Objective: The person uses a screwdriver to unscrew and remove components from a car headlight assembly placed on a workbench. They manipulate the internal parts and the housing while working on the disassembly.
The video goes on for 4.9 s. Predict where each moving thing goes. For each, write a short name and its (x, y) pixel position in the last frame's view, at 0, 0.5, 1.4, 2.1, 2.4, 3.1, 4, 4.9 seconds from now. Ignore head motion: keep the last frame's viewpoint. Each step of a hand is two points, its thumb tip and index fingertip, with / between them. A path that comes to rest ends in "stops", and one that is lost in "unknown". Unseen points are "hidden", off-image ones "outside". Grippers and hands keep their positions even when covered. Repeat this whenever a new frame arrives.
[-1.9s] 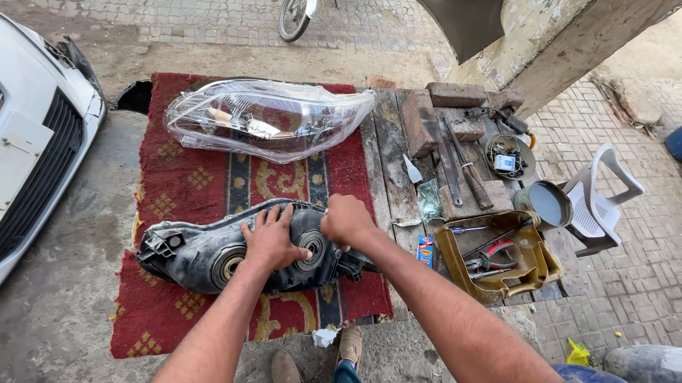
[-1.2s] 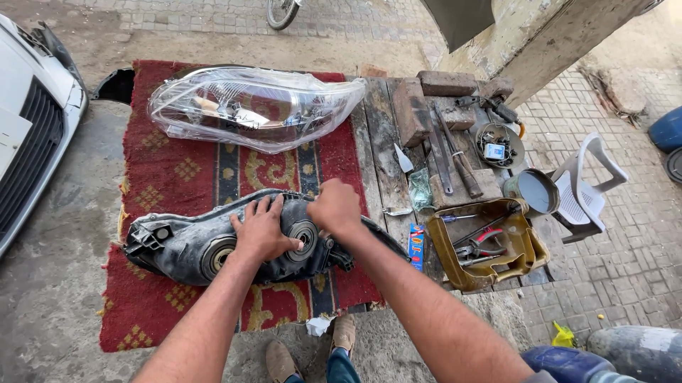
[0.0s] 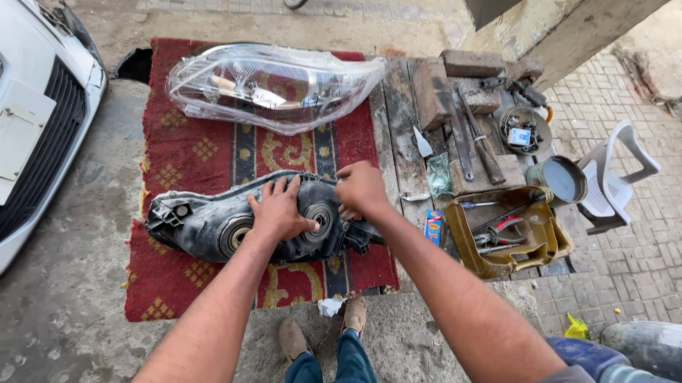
right hand: (334, 193)/(330, 185) (346, 186)/(341, 194) (343, 194)/(343, 201) (331, 192)/(330, 178) (338, 192)/(330, 185) (337, 187)/(334, 205) (332, 184)/(337, 189) (350, 186)/(336, 177)

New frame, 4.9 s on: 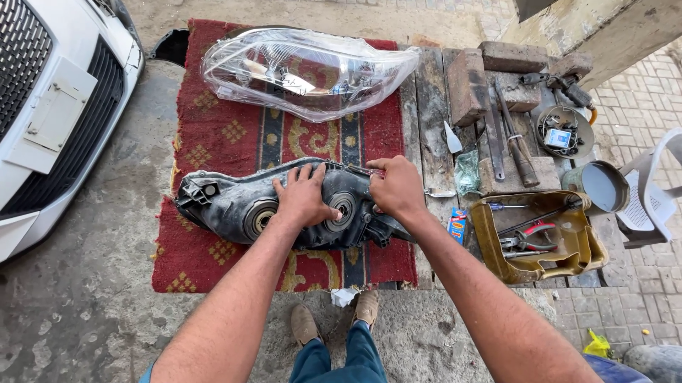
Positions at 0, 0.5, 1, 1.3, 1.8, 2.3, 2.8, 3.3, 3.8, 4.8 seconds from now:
red-handled screwdriver: (378, 173) (376, 177) (374, 180) (375, 179) (372, 171) (362, 169) (359, 170) (360, 167) (375, 183) (374, 180)
right hand: (376, 177)/(362, 167) (376, 179)/(365, 170) (360, 189)/(355, 185) (366, 184)/(363, 177) (360, 166)/(363, 171) (347, 169)/(350, 177) (347, 170)/(351, 175) (351, 166)/(351, 175) (368, 182)/(366, 177) (369, 182)/(364, 185)

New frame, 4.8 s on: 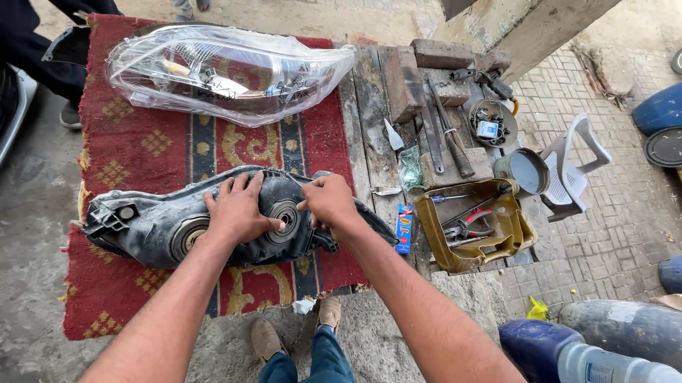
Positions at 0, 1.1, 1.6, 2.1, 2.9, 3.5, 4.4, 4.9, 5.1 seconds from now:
red-handled screwdriver: (313, 186) (312, 191) (312, 182) (311, 182) (307, 178) (300, 165) (297, 169) (296, 168) (300, 159)
right hand: (307, 189)/(303, 193) (304, 192)/(301, 195) (304, 188)/(295, 178) (298, 186)/(297, 193) (300, 187)/(292, 178) (298, 168)/(291, 167) (294, 171)/(286, 171) (291, 174)/(284, 176) (291, 165)/(288, 165)

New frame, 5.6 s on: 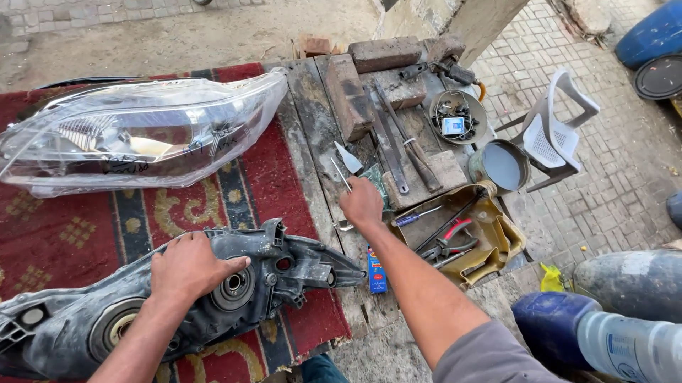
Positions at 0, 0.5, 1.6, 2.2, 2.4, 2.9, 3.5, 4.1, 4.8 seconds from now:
black headlight housing: (165, 302) (189, 263) (219, 238) (220, 235) (221, 236) (221, 238) (224, 242) (229, 240) (201, 233)
red-handled screwdriver: (352, 190) (329, 212) (345, 221) (360, 203) (350, 202) (382, 208) (395, 229) (396, 240) (378, 199)
left hand: (253, 259)/(203, 246) (251, 225)/(219, 227) (257, 220)/(246, 187) (256, 221)/(246, 187) (257, 220)/(247, 186) (255, 219)/(245, 186) (254, 220)/(242, 190) (272, 252)/(242, 201) (220, 240)/(184, 189)
right hand: (345, 193)/(345, 192) (308, 231)/(316, 227) (331, 222)/(341, 200) (337, 207)/(348, 197) (342, 208)/(340, 198) (368, 214)/(373, 208) (382, 234)/(387, 224) (388, 239)/(398, 232) (360, 202)/(366, 215)

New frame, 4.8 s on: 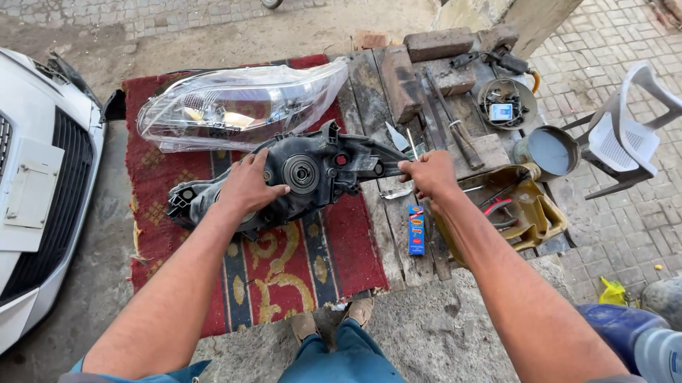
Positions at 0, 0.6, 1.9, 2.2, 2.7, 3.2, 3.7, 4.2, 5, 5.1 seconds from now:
red-handled screwdriver: (419, 163) (417, 160) (442, 190) (439, 191) (436, 189) (444, 189) (441, 193) (440, 192) (438, 185) (439, 186)
left hand: (289, 189)/(265, 149) (391, 182)/(389, 130) (386, 194)/(393, 165) (387, 194)/(394, 165) (384, 187)/(395, 165) (384, 191)/(394, 165) (383, 184)/(395, 165) stops
right hand: (403, 165)/(408, 176) (406, 160)/(405, 170) (429, 192)/(427, 189) (429, 194)/(427, 191) (430, 190)/(431, 202) (429, 195)/(430, 202) (436, 206)/(434, 209) (430, 198)/(425, 208) (426, 190)/(432, 203) (426, 190)/(432, 211)

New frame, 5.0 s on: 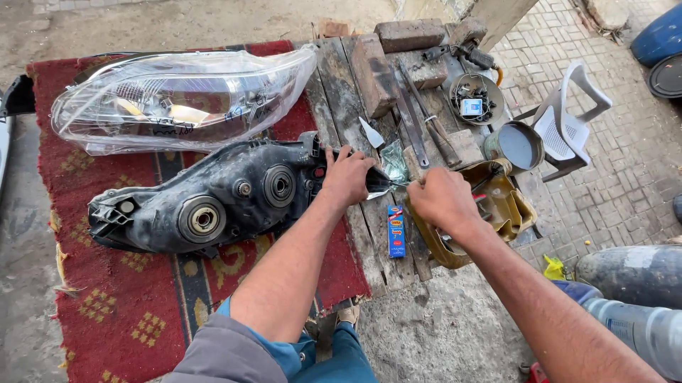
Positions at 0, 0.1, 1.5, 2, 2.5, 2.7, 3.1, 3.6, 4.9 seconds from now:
red-handled screwdriver: (424, 187) (425, 188) hidden hidden (399, 205) (432, 192) (423, 203) (425, 201) (415, 198)
left hand: (360, 185)/(373, 164) (360, 185)/(374, 164) (365, 193)/(372, 160) (363, 193)/(371, 161) (364, 194)/(372, 164) (365, 196)/(372, 166) (364, 196)/(371, 166) (365, 196)/(372, 166) (369, 200)/(373, 168)
right hand: (412, 193)/(417, 205) (413, 193)/(418, 215) (316, 247)/(317, 227) (313, 244)/(309, 226) (385, 218)/(385, 204) (418, 198)/(424, 189) (411, 206)/(419, 198) (413, 202)/(420, 194) (404, 193)/(412, 200)

